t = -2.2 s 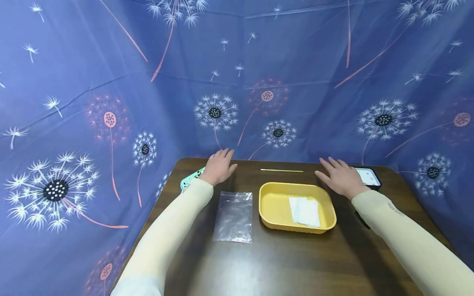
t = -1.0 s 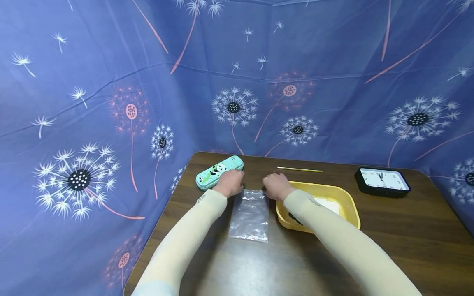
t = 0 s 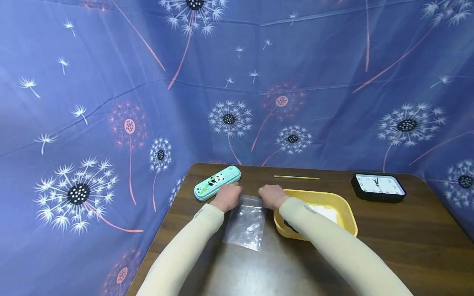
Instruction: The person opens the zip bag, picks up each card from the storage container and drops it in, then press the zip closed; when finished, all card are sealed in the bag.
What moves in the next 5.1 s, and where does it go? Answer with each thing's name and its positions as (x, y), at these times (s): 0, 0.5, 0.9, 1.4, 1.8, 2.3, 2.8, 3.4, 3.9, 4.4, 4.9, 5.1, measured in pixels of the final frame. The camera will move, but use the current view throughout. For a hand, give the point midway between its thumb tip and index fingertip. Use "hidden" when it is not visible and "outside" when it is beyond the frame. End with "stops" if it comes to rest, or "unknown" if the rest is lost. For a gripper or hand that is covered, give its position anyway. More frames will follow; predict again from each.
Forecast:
clear plastic zip bag: (247, 223) (251, 196) (257, 181) (260, 182) (262, 189) (266, 196) (267, 197) (259, 191) (263, 195) stops
left hand: (241, 197) (247, 172) (252, 162) (256, 165) (260, 172) (263, 182) (265, 185) (266, 190) (272, 194) (270, 197) (265, 198) (259, 198)
right hand: (269, 201) (271, 180) (273, 170) (270, 180) (269, 187) (268, 193) (270, 194) (273, 192) (271, 196) (271, 199) (275, 199) (282, 197)

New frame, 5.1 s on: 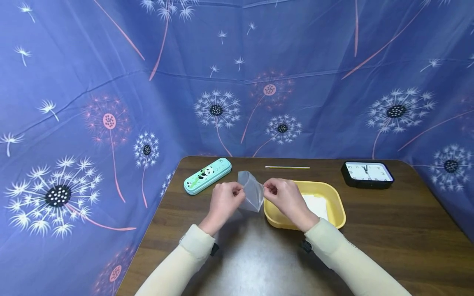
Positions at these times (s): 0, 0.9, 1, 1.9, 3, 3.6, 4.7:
left hand: (247, 192) (248, 179) (250, 179) (240, 185) (241, 197) (248, 195) (249, 194)
right hand: (271, 190) (266, 190) (265, 191) (272, 191) (267, 197) (270, 192) (310, 185)

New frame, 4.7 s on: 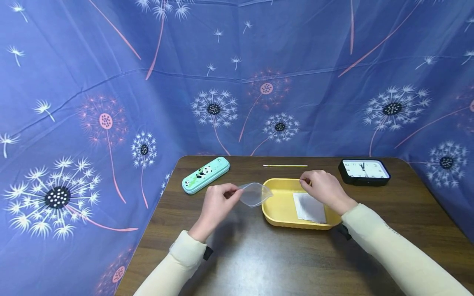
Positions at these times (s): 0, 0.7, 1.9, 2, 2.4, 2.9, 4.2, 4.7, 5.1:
white card: (313, 209) (313, 209) (312, 206) (312, 206) (313, 203) (312, 200) (292, 176) (271, 180) (262, 187)
right hand: (307, 183) (314, 204) (313, 202) (314, 200) (321, 192) (322, 194) (307, 176) (291, 179) (281, 186)

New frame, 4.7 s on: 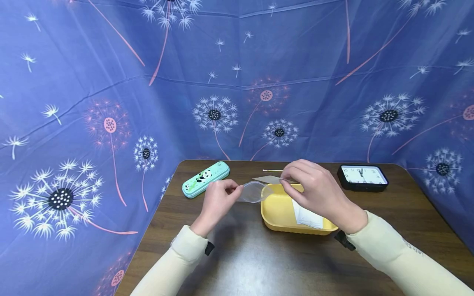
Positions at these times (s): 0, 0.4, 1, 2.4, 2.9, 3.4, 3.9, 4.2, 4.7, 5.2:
white card: (269, 180) (260, 188) (257, 194) (254, 197) (252, 198) (253, 198) (253, 198) (255, 198) stops
right hand: (290, 182) (280, 189) (272, 195) (261, 198) (260, 199) (261, 200) (263, 197) (268, 194) (285, 189) (302, 190)

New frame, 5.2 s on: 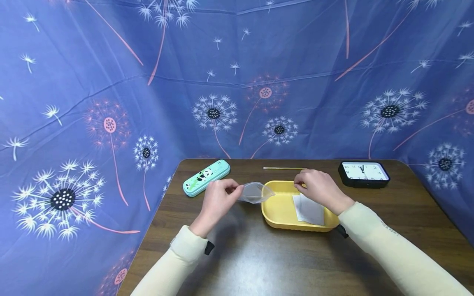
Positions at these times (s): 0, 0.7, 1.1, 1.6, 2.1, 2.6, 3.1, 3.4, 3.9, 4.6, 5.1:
white card: (311, 210) (311, 210) (311, 210) (311, 210) (310, 209) (310, 209) (310, 206) (307, 202) (299, 190) (278, 178) (260, 184)
right hand: (302, 188) (314, 195) (313, 204) (311, 207) (311, 206) (313, 200) (314, 196) (312, 197) (309, 188) (294, 177) (280, 184)

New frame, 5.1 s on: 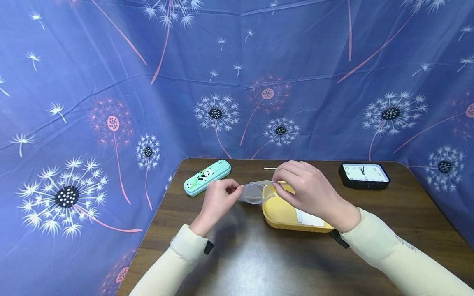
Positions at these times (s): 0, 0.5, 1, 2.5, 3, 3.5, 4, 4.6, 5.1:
white card: (262, 183) (258, 192) (256, 194) (252, 195) (252, 195) (255, 195) stops
right hand: (281, 184) (276, 192) (268, 195) (260, 198) (260, 198) (266, 193) (283, 189) (303, 190) (312, 197)

